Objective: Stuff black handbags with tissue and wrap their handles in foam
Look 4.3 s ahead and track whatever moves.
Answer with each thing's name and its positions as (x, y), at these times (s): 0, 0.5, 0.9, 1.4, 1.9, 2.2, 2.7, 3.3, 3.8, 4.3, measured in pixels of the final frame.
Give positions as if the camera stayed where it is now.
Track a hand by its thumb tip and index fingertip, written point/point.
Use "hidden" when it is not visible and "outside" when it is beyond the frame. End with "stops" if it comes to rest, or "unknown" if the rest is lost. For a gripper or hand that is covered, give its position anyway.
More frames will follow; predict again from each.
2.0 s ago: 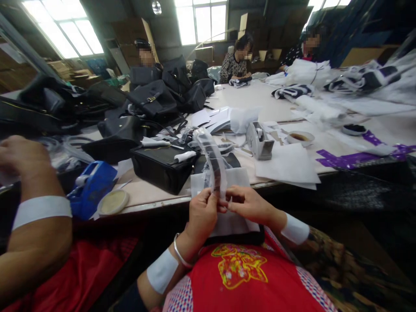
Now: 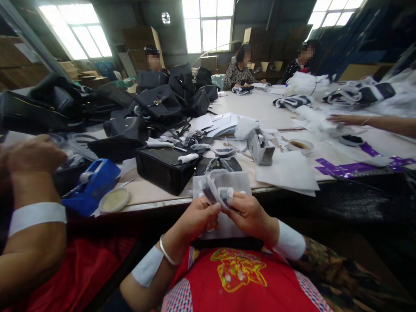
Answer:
plastic-wrapped bag strap: (218, 192) (225, 190) (230, 191) (226, 193) (229, 194) (229, 191) stops
left hand: (221, 204)/(218, 218) (226, 207)/(227, 213) (225, 219)/(225, 222) (226, 205)/(228, 210) (230, 209)/(234, 213) (231, 209)/(231, 213) (233, 189)/(234, 192) (234, 190)/(232, 196) (236, 191)/(233, 198) (235, 192)/(231, 200)
right hand: (224, 209)/(222, 212) (226, 215)/(223, 208) (226, 215)/(227, 215) (226, 210)/(223, 212) (236, 193)/(237, 207) (231, 190)/(236, 200) (230, 199)/(227, 201) (240, 189)/(230, 179) (230, 187)/(226, 193) (244, 219)/(249, 214)

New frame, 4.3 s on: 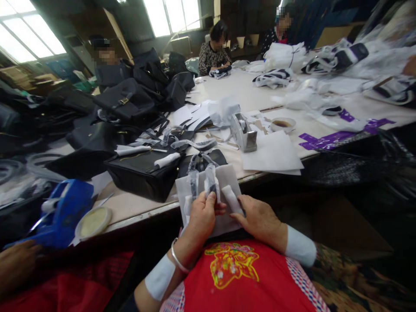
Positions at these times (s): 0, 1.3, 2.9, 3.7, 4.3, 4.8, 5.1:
black handbag with white foam sheet: (209, 196) (209, 196) (198, 200) (203, 199) stops
plastic-wrapped bag strap: (212, 187) (207, 198) (209, 193) (209, 194) stops
left hand: (218, 191)/(216, 200) (211, 204)/(218, 213) (214, 203)/(218, 194) (214, 202)/(224, 205) (217, 204)/(222, 210) (217, 205)/(221, 208) (218, 207)/(221, 209)
right hand: (234, 214)/(238, 207) (218, 224)/(225, 227) (218, 148)/(221, 147) (237, 197)/(240, 204) (236, 200)/(237, 207) (227, 197)/(229, 204) (223, 203)/(229, 209)

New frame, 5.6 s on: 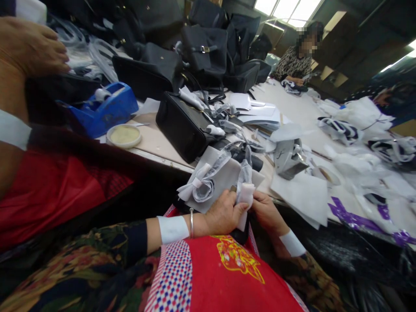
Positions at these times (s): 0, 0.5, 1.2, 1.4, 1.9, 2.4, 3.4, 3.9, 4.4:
right hand: (243, 199)/(239, 199) (238, 199)/(236, 190) (246, 201)/(240, 188) (246, 199)/(241, 188) (252, 196)/(248, 197) (248, 194)/(250, 192) (257, 189)/(254, 187) (250, 202)/(247, 203) (254, 213)/(249, 203)

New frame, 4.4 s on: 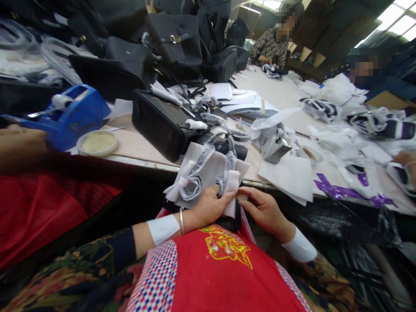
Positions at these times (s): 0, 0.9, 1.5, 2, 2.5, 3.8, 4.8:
left hand: (234, 193)/(231, 194) (236, 200)/(232, 196) (229, 198)/(230, 199) (229, 201)/(230, 204) (231, 198)/(229, 205) (218, 190)/(228, 199) (224, 195)/(227, 200)
right hand: (241, 202)/(236, 193) (227, 192)/(228, 199) (216, 193)/(219, 194) (225, 202)/(222, 205) (234, 195)/(228, 191) (226, 197)/(226, 198) (224, 196)/(225, 200)

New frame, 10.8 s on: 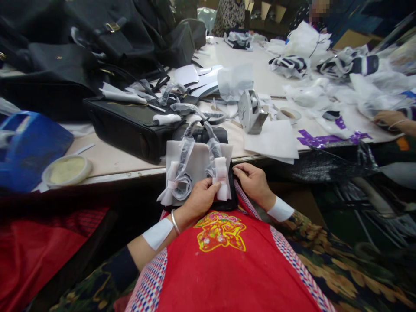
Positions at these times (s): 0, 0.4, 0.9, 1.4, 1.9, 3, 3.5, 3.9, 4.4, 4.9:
black handbag with white foam sheet: (200, 170) (200, 170) (200, 170) (200, 170) (200, 170) (199, 177) (235, 165) (245, 175) (210, 181) (210, 182)
plastic-wrapped bag strap: (213, 172) (213, 172) (211, 172) (210, 173) (210, 176) (209, 181) (225, 162) hidden hidden hidden
strip of clear tape: (226, 178) (220, 179) (219, 180) (218, 181) (220, 183) (221, 181) hidden hidden hidden hidden
left hand: (222, 183)/(227, 183) (222, 182)/(224, 185) (219, 180)/(224, 186) (214, 180)/(218, 182) (216, 184)/(215, 196) (158, 171)/(159, 178) (203, 172)/(204, 177) (182, 158)/(203, 162) (167, 171)/(180, 162) (185, 177)/(189, 180)
right hand: (233, 171)/(230, 174) (222, 180)/(225, 186) (221, 179)/(222, 183) (219, 181)/(220, 183) (223, 181)/(221, 187) (231, 177)/(225, 180) (277, 157)/(262, 149) (245, 142)/(235, 135) (240, 160)/(238, 165) (234, 172)/(229, 171)

